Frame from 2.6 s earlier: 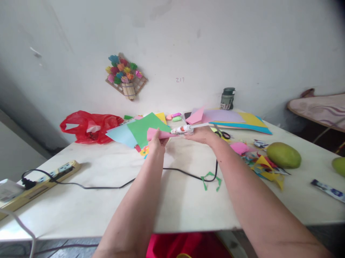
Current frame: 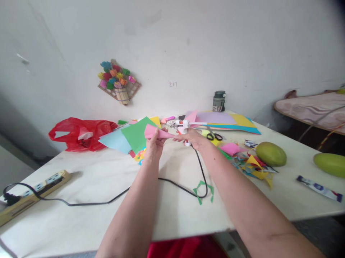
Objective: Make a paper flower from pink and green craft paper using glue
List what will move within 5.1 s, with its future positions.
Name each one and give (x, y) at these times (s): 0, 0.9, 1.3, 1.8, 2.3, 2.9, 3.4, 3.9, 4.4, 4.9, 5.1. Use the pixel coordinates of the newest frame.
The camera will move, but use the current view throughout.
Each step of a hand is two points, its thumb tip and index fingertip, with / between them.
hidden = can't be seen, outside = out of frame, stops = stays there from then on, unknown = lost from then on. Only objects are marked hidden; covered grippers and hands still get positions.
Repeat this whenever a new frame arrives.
pink paper cone: (158, 133) (154, 137) (154, 137) (154, 137) (154, 136) (154, 137) (154, 137) (152, 137) (149, 137) (150, 136) (154, 136)
white hot glue gun: (182, 125) (187, 126) (184, 130) (182, 132) (182, 131) (182, 132) (182, 132) (182, 133) (185, 130) (177, 143) (177, 145)
left hand: (158, 129)/(158, 129) (156, 130)/(155, 133) (155, 130)/(155, 134) (157, 129)/(155, 134) (157, 129)/(156, 133) (157, 129)/(155, 133) (157, 129)/(154, 134) (154, 130)/(152, 134) (150, 130)/(148, 134) (151, 132)/(151, 132) (155, 135)/(155, 132)
right hand: (174, 137)/(177, 134) (182, 135)/(185, 138) (181, 139)/(184, 141) (180, 140)/(184, 141) (180, 140)/(183, 140) (180, 141)/(183, 139) (181, 142)/(184, 139) (182, 143)/(184, 140) (183, 139)/(188, 139) (183, 144)/(182, 142) (177, 133)/(178, 138)

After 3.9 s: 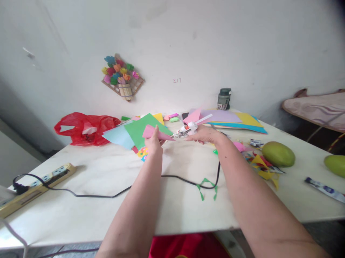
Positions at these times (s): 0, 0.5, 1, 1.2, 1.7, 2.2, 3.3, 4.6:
pink paper cone: (155, 133) (152, 133) (153, 132) (158, 133) (162, 131) (163, 133) (165, 127) (170, 130)
white hot glue gun: (187, 129) (190, 126) (181, 140) stops
left hand: (157, 126)/(155, 131) (153, 126)/(152, 131) (154, 129)/(154, 128) (158, 131)/(158, 128) (164, 133)/(165, 125) (163, 130)/(163, 126) (153, 124)/(156, 125) (167, 131)/(167, 131)
right hand: (186, 140)/(188, 137) (187, 136)/(192, 136) (186, 141)/(185, 139) (181, 130)/(181, 135) (171, 137)/(176, 142) (174, 128)/(173, 139) (178, 131)/(175, 127) (181, 128)/(181, 126)

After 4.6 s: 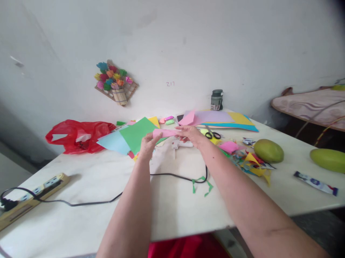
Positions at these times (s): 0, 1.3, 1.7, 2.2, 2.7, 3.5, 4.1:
pink paper cone: (165, 133) (162, 137) (163, 138) (161, 139) (161, 140) (160, 137) (167, 136)
right hand: (176, 131)/(175, 129) (176, 137)/(171, 133) (174, 137)/(170, 134) (173, 138)/(169, 137) (174, 138)/(169, 137) (180, 127)/(183, 133) (175, 136)/(175, 130)

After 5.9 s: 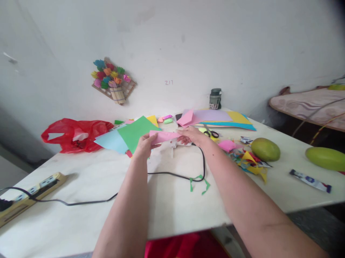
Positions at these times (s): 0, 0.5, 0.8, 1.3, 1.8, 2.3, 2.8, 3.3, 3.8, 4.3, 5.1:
pink paper cone: (163, 136) (162, 138) (162, 137) (163, 139) (163, 139) (164, 138) (166, 140) (164, 139) (157, 136) (155, 137) (153, 138)
white hot glue gun: (174, 144) (174, 144) (174, 144) (174, 144) (174, 144) (174, 144) (174, 144) (174, 144) (171, 143) (179, 132) (165, 137)
left hand: (158, 134)/(158, 134) (158, 135)/(158, 135) (159, 134)/(159, 135) (160, 136)/(160, 136) (161, 136)/(159, 136) (162, 135)/(162, 135) (163, 135)/(162, 135) (161, 135)/(161, 136) (155, 134)/(154, 134) (155, 134)/(150, 136) (152, 133)/(150, 134)
right hand: (177, 131)/(178, 135) (174, 131)/(174, 133) (171, 143)/(169, 133) (170, 143)/(167, 134) (171, 133)/(171, 136) (164, 143)/(163, 134) (168, 146)/(165, 138) (172, 134)/(172, 133) (182, 145)/(179, 137) (186, 135)/(187, 132) (172, 139)/(171, 137)

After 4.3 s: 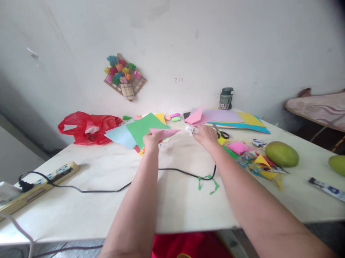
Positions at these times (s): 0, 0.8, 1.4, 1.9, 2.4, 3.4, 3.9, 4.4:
pink paper cone: (163, 133) (161, 134) (163, 133) (162, 132) (155, 128) (166, 131) (167, 132) (174, 132)
white hot glue gun: (191, 130) (178, 134) (182, 130) (184, 129) (187, 131) (186, 139) stops
left hand: (163, 131)/(158, 132) (160, 130)/(159, 131) (164, 130)/(162, 130) (161, 129)/(160, 130) (151, 124)/(152, 129) (162, 127)/(160, 129) (163, 127)/(161, 130) (167, 124)/(167, 128)
right hand: (195, 133)/(195, 131) (181, 137)/(180, 135) (183, 134)/(184, 134) (186, 133)/(186, 133) (191, 139)/(189, 132) (188, 124)/(192, 130) (185, 129)/(189, 126) (181, 138)/(180, 132)

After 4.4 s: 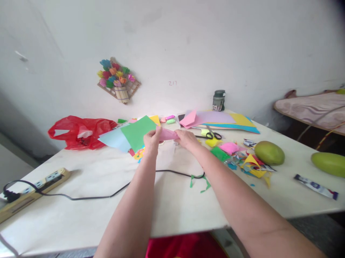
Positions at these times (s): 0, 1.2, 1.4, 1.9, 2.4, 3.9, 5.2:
left hand: (161, 127)/(161, 131) (158, 125)/(165, 126) (161, 129)/(163, 127) (164, 134)/(163, 135) (164, 136)/(165, 136) (169, 130)/(172, 132) (176, 141)/(173, 135)
right hand: (175, 140)/(174, 135) (170, 143)/(170, 138) (171, 144)/(171, 137) (174, 145)/(173, 140) (175, 146)/(173, 140) (175, 127)/(174, 130) (170, 125)/(171, 129)

